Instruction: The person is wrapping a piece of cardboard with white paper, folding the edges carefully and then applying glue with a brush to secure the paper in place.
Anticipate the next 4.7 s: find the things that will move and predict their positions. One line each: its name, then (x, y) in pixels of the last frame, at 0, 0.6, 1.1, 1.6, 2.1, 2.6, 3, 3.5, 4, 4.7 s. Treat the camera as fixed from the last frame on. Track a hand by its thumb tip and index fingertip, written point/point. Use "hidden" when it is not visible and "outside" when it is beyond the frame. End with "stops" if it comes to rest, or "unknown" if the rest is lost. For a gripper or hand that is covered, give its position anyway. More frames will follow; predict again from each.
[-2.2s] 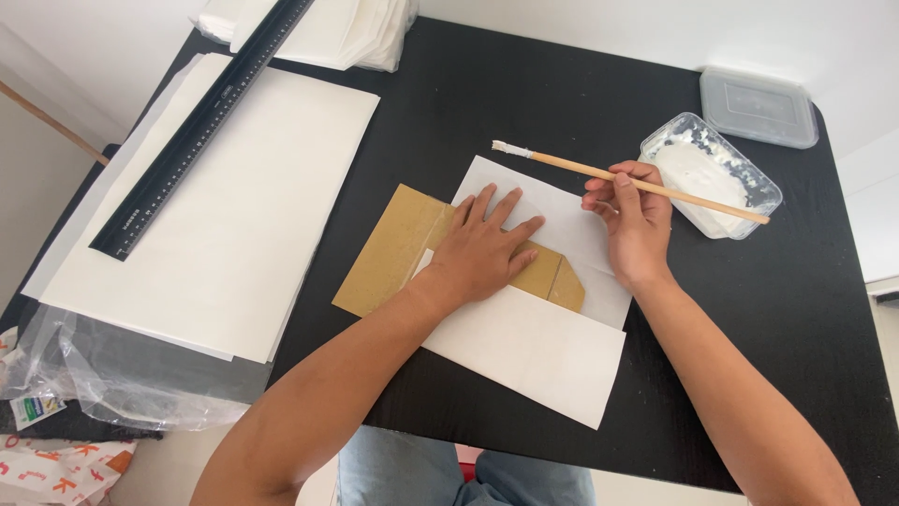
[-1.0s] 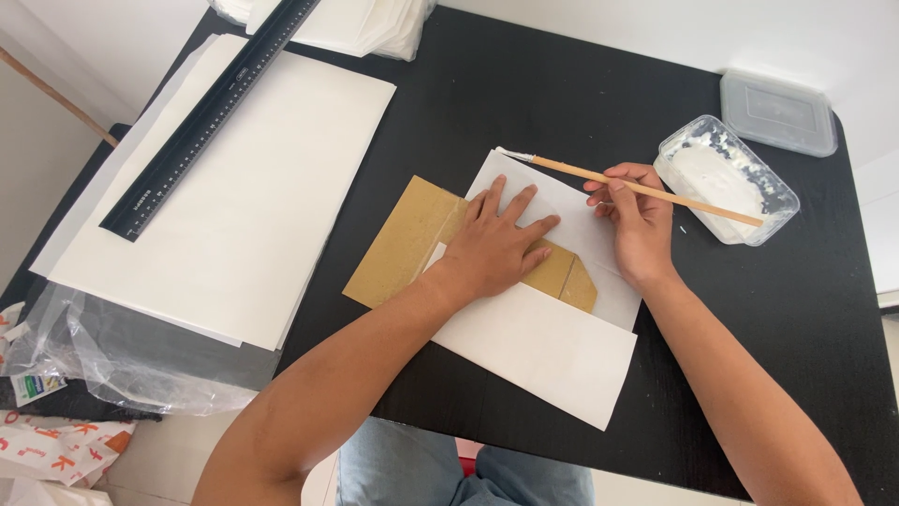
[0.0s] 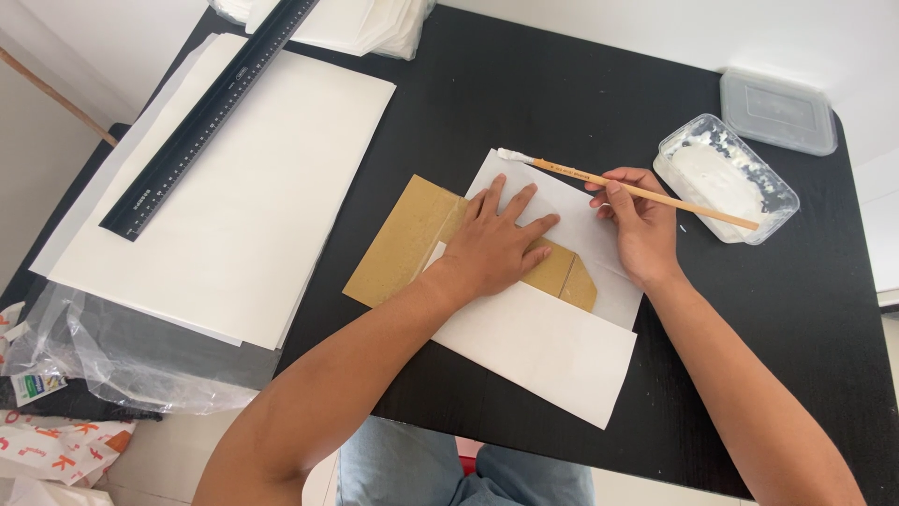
wooden-handled glue brush: (628, 188) (632, 192) (637, 194) (639, 195) (644, 200) (665, 213) (679, 224) (700, 234) (723, 249) (759, 272)
right hand: (610, 179)/(605, 174) (614, 185)/(608, 178) (619, 188)/(613, 181) (624, 185)/(616, 181) (627, 192)/(620, 186) (648, 209)/(642, 200) (663, 219)/(656, 209) (679, 229)/(676, 224) (701, 243)/(695, 237) (736, 266)/(731, 259)

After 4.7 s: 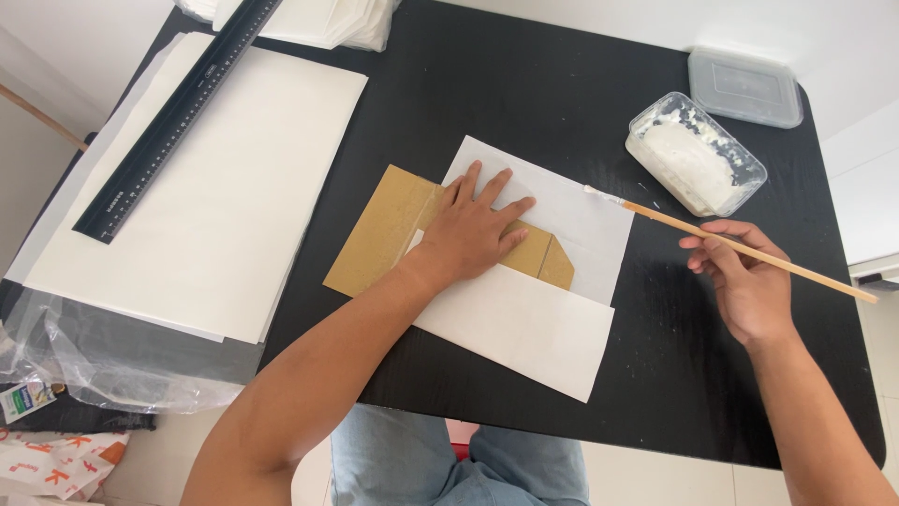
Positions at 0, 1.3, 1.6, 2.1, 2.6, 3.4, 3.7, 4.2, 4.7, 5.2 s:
wooden-handled glue brush: (729, 242) (785, 262) (770, 237) (657, 179) (603, 162) (597, 171) (602, 176) (617, 183) (637, 198) (656, 208)
right hand: (708, 237)/(702, 231) (782, 263)/(780, 255) (755, 234)/(753, 226) (648, 171)/(637, 163) (585, 154)/(579, 152) (575, 161)/(569, 160) (580, 168)/(575, 164) (594, 177)/(591, 172) (616, 190)/(611, 185) (631, 201)/(630, 199)

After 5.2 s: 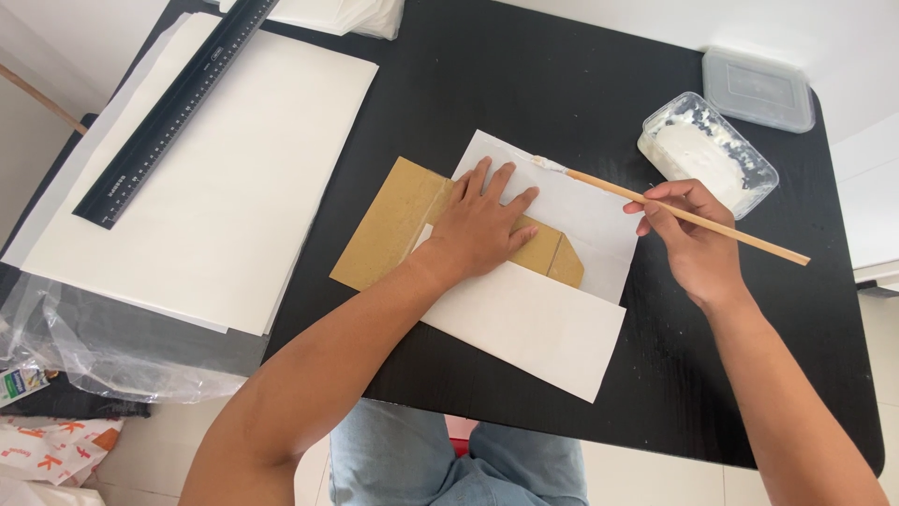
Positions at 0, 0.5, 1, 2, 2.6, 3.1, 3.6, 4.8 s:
wooden-handled glue brush: (671, 209) (692, 225) (707, 236) (743, 257) (763, 273) (782, 289) (866, 219) (839, 170)
right hand: (646, 201)/(645, 200) (664, 220)/(662, 214) (682, 236)/(677, 227) (718, 250)/(713, 239) (740, 272)/(739, 254) (754, 284)/(742, 272) (863, 222)/(866, 213) (812, 169)/(809, 162)

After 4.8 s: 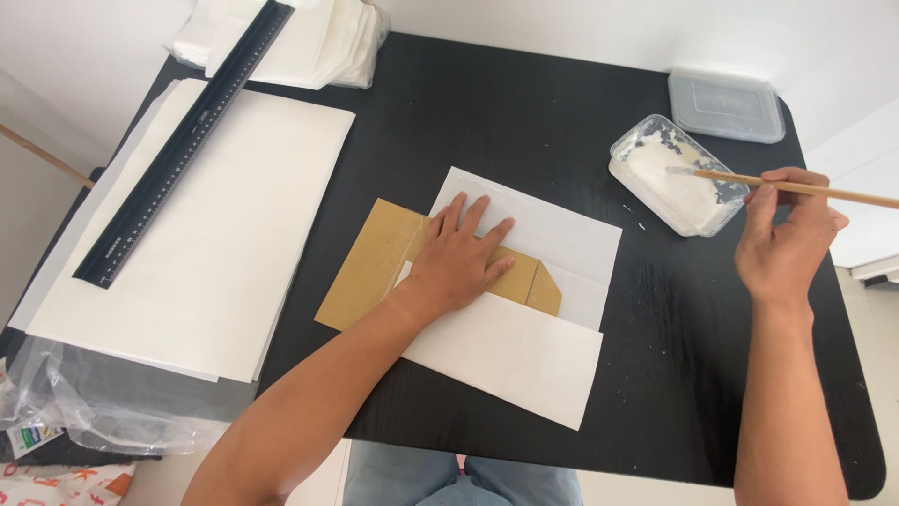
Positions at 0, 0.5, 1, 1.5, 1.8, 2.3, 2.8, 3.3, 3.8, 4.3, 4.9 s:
wooden-handled glue brush: (796, 187) (804, 192) (727, 200) (689, 203) (696, 207) (745, 207) (798, 201) (779, 186) (774, 176) (773, 165) (660, 176)
right hand: (772, 187)/(768, 181) (797, 191)/(791, 184) (721, 194)/(713, 193) (652, 198)/(646, 198) (657, 203)/(651, 205) (727, 196)/(723, 197) (783, 201)/(777, 194) (784, 181)/(779, 180) (742, 185)/(735, 175) (776, 160)/(773, 158) (617, 169)/(609, 166)

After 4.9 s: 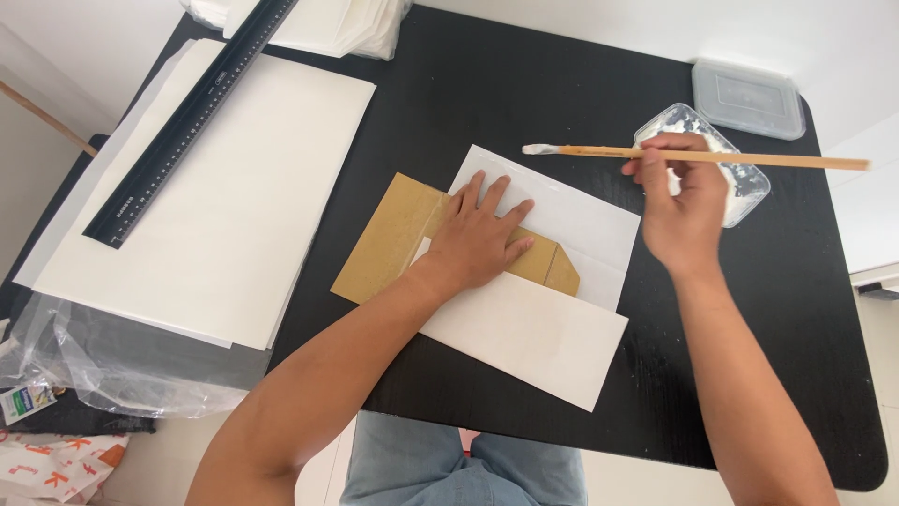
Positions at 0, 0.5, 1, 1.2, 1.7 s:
wooden-handled glue brush: (695, 156) (647, 151) (657, 156) (651, 155) (618, 129)
right hand: (651, 147)/(644, 144) (607, 147)/(597, 146) (618, 149)/(611, 149) (613, 150)/(604, 148) (582, 124)/(573, 129)

